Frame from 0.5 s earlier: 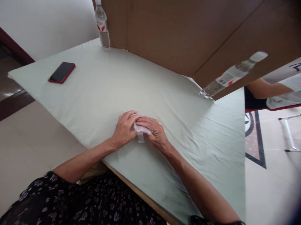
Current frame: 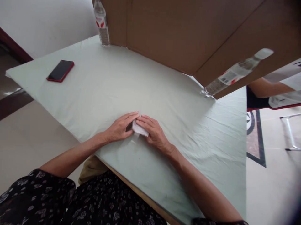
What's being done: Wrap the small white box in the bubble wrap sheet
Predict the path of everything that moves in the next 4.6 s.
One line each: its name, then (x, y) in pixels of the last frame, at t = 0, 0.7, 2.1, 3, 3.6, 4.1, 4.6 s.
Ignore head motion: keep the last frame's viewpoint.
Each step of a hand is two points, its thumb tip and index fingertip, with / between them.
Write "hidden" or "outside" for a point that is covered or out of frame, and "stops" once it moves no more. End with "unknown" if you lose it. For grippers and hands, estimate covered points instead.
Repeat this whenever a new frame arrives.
small white box: (140, 129) (142, 120) (143, 124) (142, 124) (141, 123) (142, 121) (140, 128)
clear bubble wrap sheet: (139, 130) (145, 114) (144, 115) (143, 115) (143, 114) (142, 118) (141, 120)
left hand: (132, 129)/(140, 116) (140, 116)/(137, 117) (140, 127)/(140, 119) (141, 128)/(144, 120) (142, 126)/(143, 118) (141, 125)/(139, 106) (140, 123)/(139, 107)
right hand: (142, 129)/(134, 122) (143, 123)/(142, 111) (142, 132)/(146, 117) (150, 113)/(151, 111) (146, 113)/(144, 117) (141, 127)/(142, 116) (141, 121)/(140, 119)

